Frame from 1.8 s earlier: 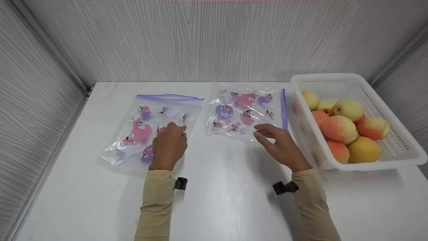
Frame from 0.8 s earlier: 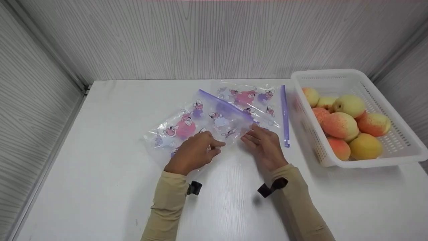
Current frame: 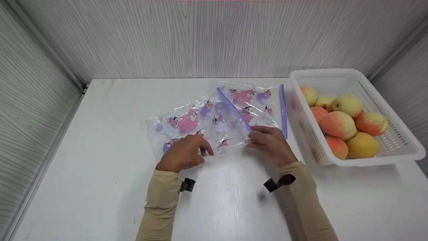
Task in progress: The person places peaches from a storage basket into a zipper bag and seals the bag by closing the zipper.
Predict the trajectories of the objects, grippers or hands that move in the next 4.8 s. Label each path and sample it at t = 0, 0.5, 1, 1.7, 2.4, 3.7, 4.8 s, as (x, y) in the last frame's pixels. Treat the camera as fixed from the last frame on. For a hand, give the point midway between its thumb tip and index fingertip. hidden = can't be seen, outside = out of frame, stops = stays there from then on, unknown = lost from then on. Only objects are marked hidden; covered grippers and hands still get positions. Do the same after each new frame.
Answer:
clear zipper bag with cartoon print and purple zipper: (199, 130) (192, 137) (190, 138) (196, 143) (195, 146) (192, 146) (206, 141)
left hand: (205, 156) (220, 132) (227, 133) (231, 136) (233, 125) (232, 128) (184, 130)
right hand: (247, 128) (237, 136) (231, 135) (238, 124) (236, 124) (232, 127) (251, 130)

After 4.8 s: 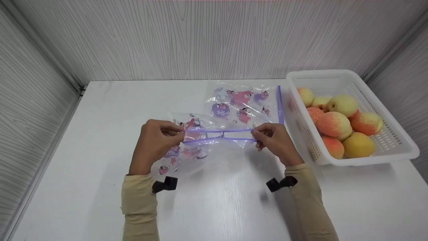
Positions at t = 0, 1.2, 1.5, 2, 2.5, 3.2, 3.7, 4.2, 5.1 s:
clear zipper bag with cartoon print and purple zipper: (204, 142) (208, 142) (203, 145) (202, 150) (198, 151) (196, 152) (196, 150) (197, 152) (200, 150)
orange-red peach with pale yellow side: (334, 125) (334, 125) (334, 125) (333, 124) (331, 123) (334, 104) (262, 104) (244, 116) (198, 163)
left hand: (182, 131) (204, 127) (209, 127) (219, 130) (218, 129) (218, 129) (218, 127) (218, 128) (216, 125)
right hand: (248, 130) (246, 128) (243, 130) (294, 110) (326, 112) (331, 100) (266, 103) (244, 114) (242, 118)

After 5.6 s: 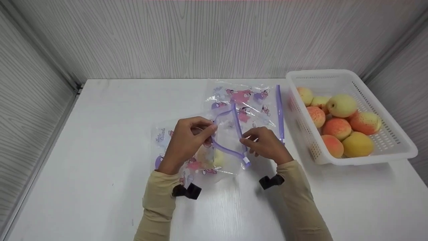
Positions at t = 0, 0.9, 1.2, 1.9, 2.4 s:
clear zipper bag with cartoon print and purple zipper: (202, 149) (209, 144) stops
left hand: (214, 124) (198, 117) (204, 118) stops
right hand: (238, 138) (245, 131) (287, 108) (337, 90) (334, 96)

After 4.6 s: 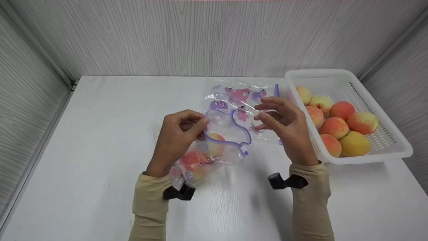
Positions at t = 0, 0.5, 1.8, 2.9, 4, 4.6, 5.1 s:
yellow-orange peach with red blush: (330, 146) (330, 146) (331, 145) (257, 107) (229, 129) (226, 148) (226, 148)
right hand: (259, 106) (329, 82) (327, 142) (259, 103) (235, 123) (253, 113) (245, 133)

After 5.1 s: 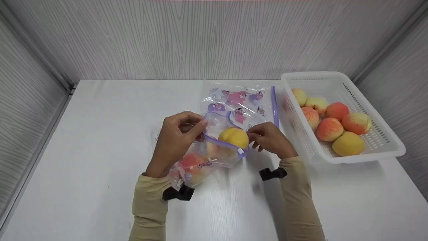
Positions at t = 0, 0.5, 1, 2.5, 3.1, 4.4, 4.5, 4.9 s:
yellow peach: (348, 144) (348, 144) (348, 144) (348, 144) (348, 144) (347, 148) (350, 147) (358, 125)
left hand: (204, 120) (202, 119) (197, 117) stops
right hand: (243, 134) (240, 133) (238, 126) (314, 88) (343, 127) (342, 139) (347, 139) (358, 119)

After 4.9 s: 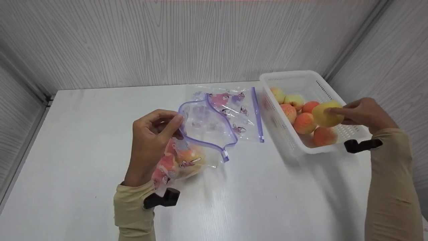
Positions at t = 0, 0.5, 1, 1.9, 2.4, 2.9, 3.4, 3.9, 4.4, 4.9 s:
yellow peach: (328, 114) (285, 90) (254, 91) (219, 109) (178, 158) stops
left hand: (179, 115) (178, 115) (177, 115) stops
right hand: (330, 111) (290, 90) (262, 91) (228, 110) (223, 109) (242, 100) (299, 74) (300, 111) (295, 119) (294, 122)

